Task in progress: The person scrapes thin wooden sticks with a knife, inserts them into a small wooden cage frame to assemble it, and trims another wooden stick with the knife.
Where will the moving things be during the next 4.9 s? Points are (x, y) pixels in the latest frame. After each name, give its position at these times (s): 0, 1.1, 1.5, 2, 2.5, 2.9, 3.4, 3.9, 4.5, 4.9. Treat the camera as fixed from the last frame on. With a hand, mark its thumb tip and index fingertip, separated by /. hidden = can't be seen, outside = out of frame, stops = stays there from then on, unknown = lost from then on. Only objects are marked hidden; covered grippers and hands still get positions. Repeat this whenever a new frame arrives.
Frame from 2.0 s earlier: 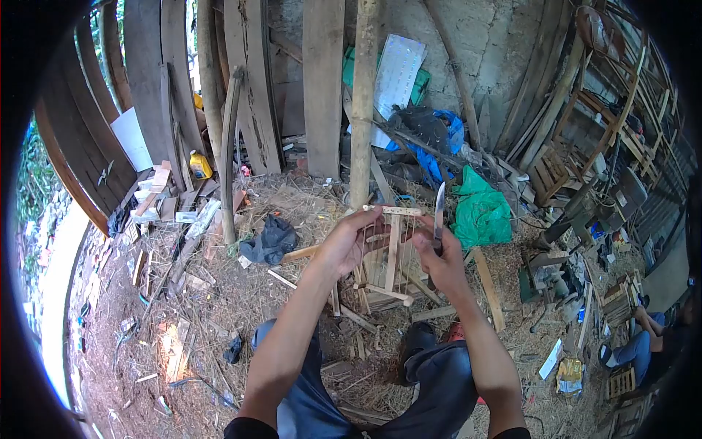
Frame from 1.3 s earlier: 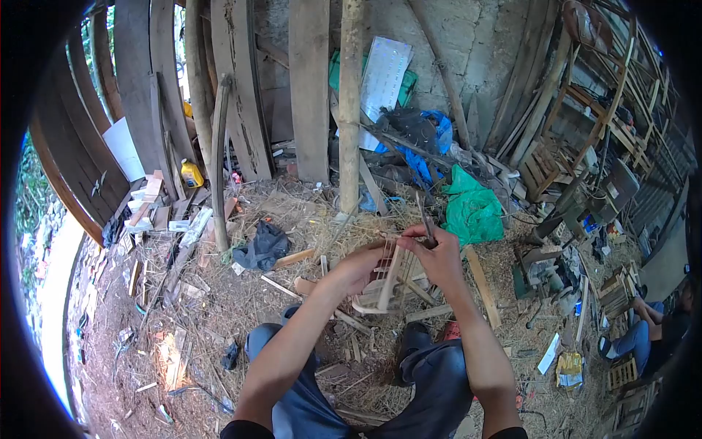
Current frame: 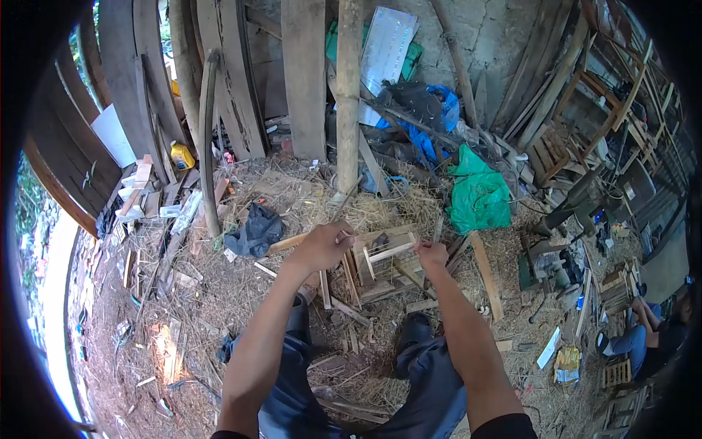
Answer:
small wooden cage frame: (392, 254) (380, 265) (385, 262) (387, 256) (422, 248) (482, 270) (458, 300) (452, 299) stops
knife with dark handle: (438, 233) hidden hidden (439, 242) (452, 238) (504, 287) (476, 305) (423, 239) (328, 270) (325, 271)
pale flat wooden slat: (325, 285) (325, 285) (325, 285) (325, 285) (325, 285) (325, 285) (325, 285) (325, 285) (321, 269) (315, 275)
left hand: (352, 243)/(352, 231) (309, 240)/(309, 225) (323, 255)/(324, 246) (370, 271)/(367, 280) (406, 256)/(404, 257) (462, 270)/(459, 271) (463, 299)/(454, 296) (332, 210)/(333, 210) (323, 274)/(320, 273) (317, 271)/(313, 269)
right hand: (416, 245)/(419, 251) (384, 265)/(386, 266) (374, 265)/(374, 262) (412, 266)/(420, 254) (448, 256)/(452, 248) (499, 284)/(494, 280) (465, 311)/(464, 308) (416, 245)/(417, 235) (326, 279)/(328, 277) (319, 281)/(324, 279)

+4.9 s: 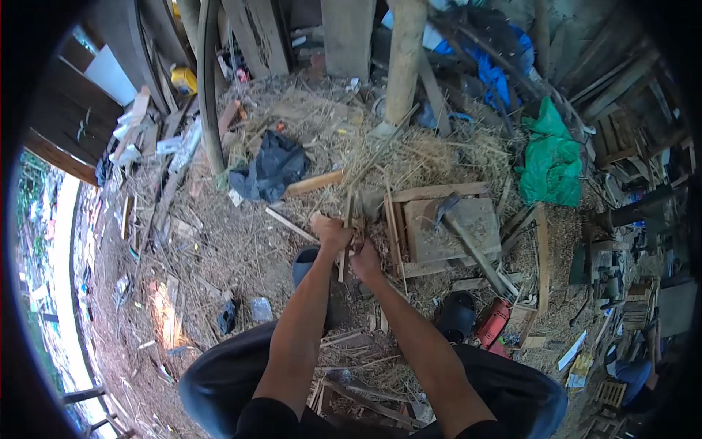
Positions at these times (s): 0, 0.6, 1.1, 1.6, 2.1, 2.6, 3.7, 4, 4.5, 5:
knife with dark handle: (361, 233) (524, 208) (526, 201) (520, 209) (551, 178) hidden (525, 314) (528, 286) (588, 216) (582, 300)
pale flat wooden slat: (346, 236) (378, 222) (514, 221) (495, 222) (597, 363) stops
long thin wooden stick: (396, 241) (396, 241) (396, 241) (391, 245) (436, 209) (521, 396) (617, 225) (604, 217) (620, 254) (624, 218)
left hand: (349, 229)/(342, 224) (397, 166)/(392, 166) (475, 176)/(469, 182) (395, 221)/(385, 217) (450, 187)/(447, 170) (603, 392)/(614, 358) (553, 374)/(553, 365) (556, 359)/(553, 352) (556, 387)/(561, 376) (567, 391)/(571, 387)
right hand: (352, 247)/(358, 243) (512, 241)/(504, 249) (497, 233)/(509, 229) (488, 226)/(498, 222) (538, 188)/(543, 196) (659, 364)/(652, 336) (550, 315)/(551, 301) (575, 263)/(566, 264) (592, 245)/(589, 249) (594, 306)/(594, 294)

